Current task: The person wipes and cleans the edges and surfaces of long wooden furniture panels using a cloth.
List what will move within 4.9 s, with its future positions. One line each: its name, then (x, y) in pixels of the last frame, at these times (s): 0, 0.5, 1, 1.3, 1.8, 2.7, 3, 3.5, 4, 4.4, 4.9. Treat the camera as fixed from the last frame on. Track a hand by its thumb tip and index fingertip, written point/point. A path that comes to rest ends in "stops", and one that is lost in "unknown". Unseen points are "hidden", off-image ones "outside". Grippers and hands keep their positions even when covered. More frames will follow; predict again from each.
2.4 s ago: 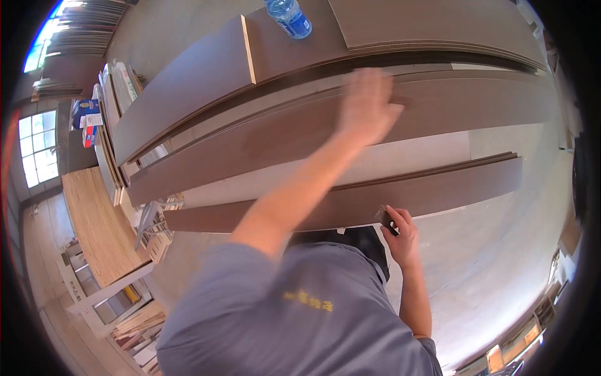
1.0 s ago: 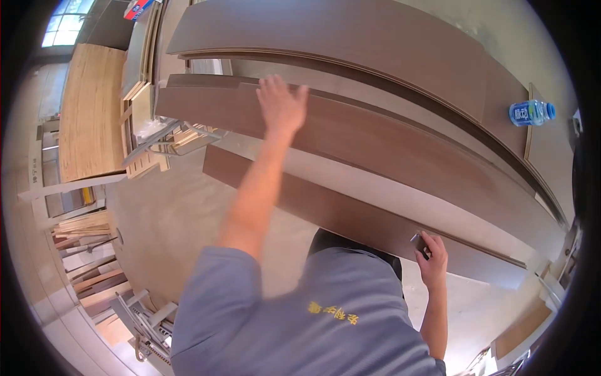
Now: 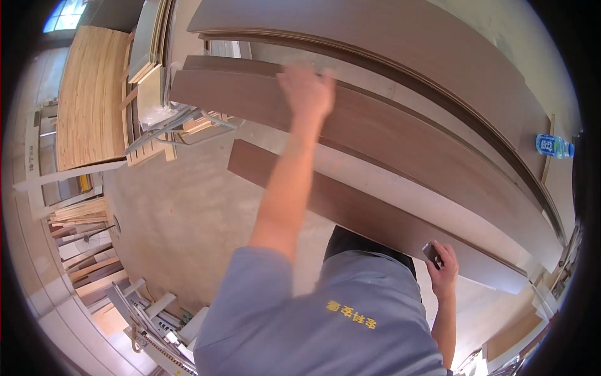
crumpled beige cloth: hidden hidden hidden (398, 99) (537, 195) (550, 214) (561, 233) (564, 238) (562, 234) (554, 222) (525, 218)
flat black slotted scraper blade: (433, 255) (432, 258) (443, 276) (450, 282) (490, 296) (504, 298) (510, 307) (514, 307) (515, 309) (537, 288) (537, 233)
left hand: (340, 77)/(311, 62) (371, 93)/(344, 69) (332, 79)/(307, 62) (429, 127)/(415, 93) (536, 226)/(542, 202) (541, 233)/(550, 215) (552, 251)/(561, 237) (555, 254)/(563, 239) (554, 252)/(562, 237) (550, 244)/(555, 225) (451, 176)/(439, 163)
right hand: (429, 263)/(434, 243) (430, 268)/(435, 248) (438, 281)/(445, 266) (445, 287)/(453, 274) (485, 302)/(494, 291) (500, 302)/(507, 293) (507, 309)/(513, 302) (512, 310)/(517, 302) (512, 312)/(518, 305) (532, 289)/(542, 278) (532, 248)/(548, 226)

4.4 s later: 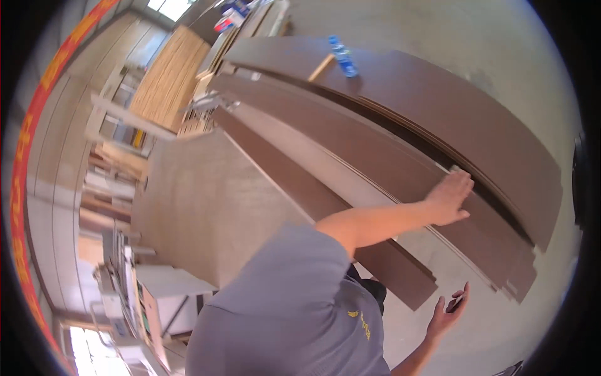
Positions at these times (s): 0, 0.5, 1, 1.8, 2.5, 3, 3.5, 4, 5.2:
crumpled beige cloth: (454, 170) (370, 154) (307, 145) hidden hidden hidden (323, 115) hidden (505, 248)
flat black slotted scraper blade: (454, 304) (403, 176) (416, 184) (345, 224) (350, 237) (354, 246) (374, 306) (398, 355) (404, 344)
left hand: (466, 213)/(468, 179) (276, 115)/(275, 111) (304, 125)/(308, 142) (274, 167)/(280, 166) (278, 186)/(292, 164) (273, 183)/(291, 161) (322, 120)/(324, 105) (491, 256)/(503, 230) (495, 253)/(512, 235)
right hand: (442, 301)/(467, 283) (408, 204)/(417, 159) (411, 212)/(421, 159) (342, 242)/(348, 200) (351, 249)/(360, 214) (345, 251)/(349, 212) (368, 302)/(391, 300) (401, 347)/(415, 346) (407, 335)/(417, 335)

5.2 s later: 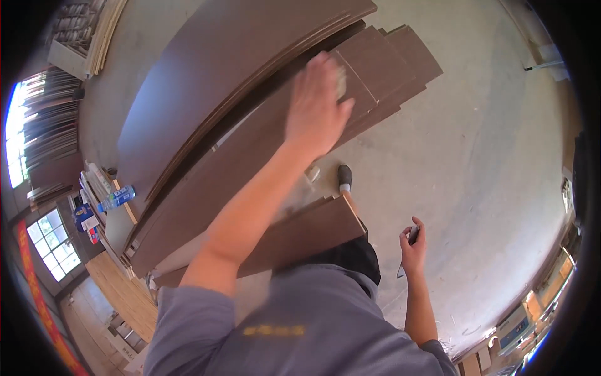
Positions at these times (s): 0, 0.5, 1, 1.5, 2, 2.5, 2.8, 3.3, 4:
crumpled beige cloth: (339, 83) (356, 105) (301, 95) (331, 65) (184, 204) (181, 208) (183, 207) (182, 204) (198, 186)
flat black slotted scraper blade: (411, 241) (409, 235) (408, 241) (427, 208) (361, 56) (372, 50) (373, 45) (336, 66) (279, 102)
left hand: (339, 103)/(323, 66) (332, 131)/(340, 118) (301, 93)/(297, 82) (324, 55)/(321, 54) (180, 197)/(180, 194) (175, 203)/(176, 201) (177, 203)/(177, 200) (177, 201)/(176, 198) (191, 185)/(187, 179)
right hand: (403, 234)/(412, 219) (402, 229)/(410, 215) (400, 232)/(406, 219) (426, 201)/(428, 188) (357, 65)/(345, 45) (358, 61)/(341, 47) (362, 59)/(342, 46) (315, 87)/(299, 77) (273, 120)/(256, 109)

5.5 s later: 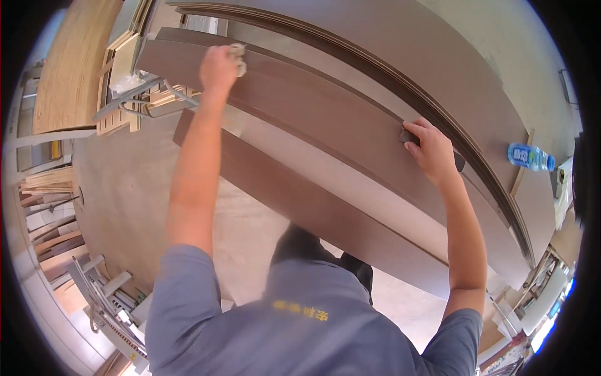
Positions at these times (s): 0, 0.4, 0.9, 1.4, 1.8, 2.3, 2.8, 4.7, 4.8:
crumpled beige cloth: (238, 60) (199, 120) (336, 105) (378, 111) (247, 69) (234, 84) (237, 85) (323, 92) (402, 137)
flat black slotted scraper blade: (430, 148) (355, 87) (388, 100) (422, 141) (422, 146) (380, 117) (320, 83) (400, 227) (398, 227)
left hand: (232, 57)/(232, 51) (195, 117)/(193, 110) (322, 121)/(327, 115) (364, 116)/(367, 119) (248, 69)/(248, 64) (232, 85)/(231, 79) (236, 86)/(235, 80) (332, 99)/(331, 93) (395, 145)/(399, 141)
right hand: (409, 143)/(406, 126) (331, 93)/(327, 79) (378, 108)/(388, 87) (419, 149)/(423, 128) (419, 154)/(421, 132) (377, 126)/(377, 104) (308, 86)/(307, 70) (385, 230)/(387, 216) (386, 230)/(389, 216)

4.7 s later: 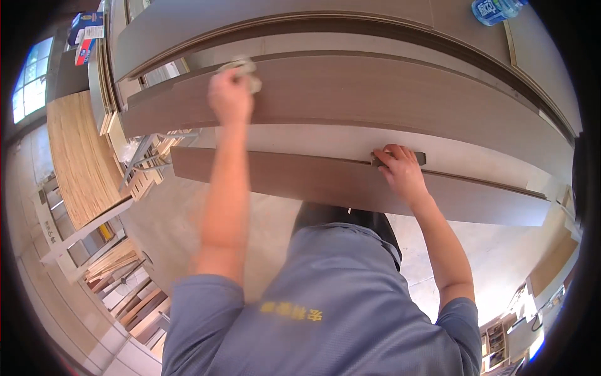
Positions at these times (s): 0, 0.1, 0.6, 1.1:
crumpled beige cloth: (242, 74) (337, 67) (493, 146) (478, 113)
left hand: (253, 75)/(251, 70) (335, 79)/(337, 72) (390, 123)/(395, 91) (340, 84)/(311, 50)
right hand: (385, 168)/(379, 152) (387, 167)/(382, 151) (484, 154)/(493, 143) (479, 124)/(486, 106)

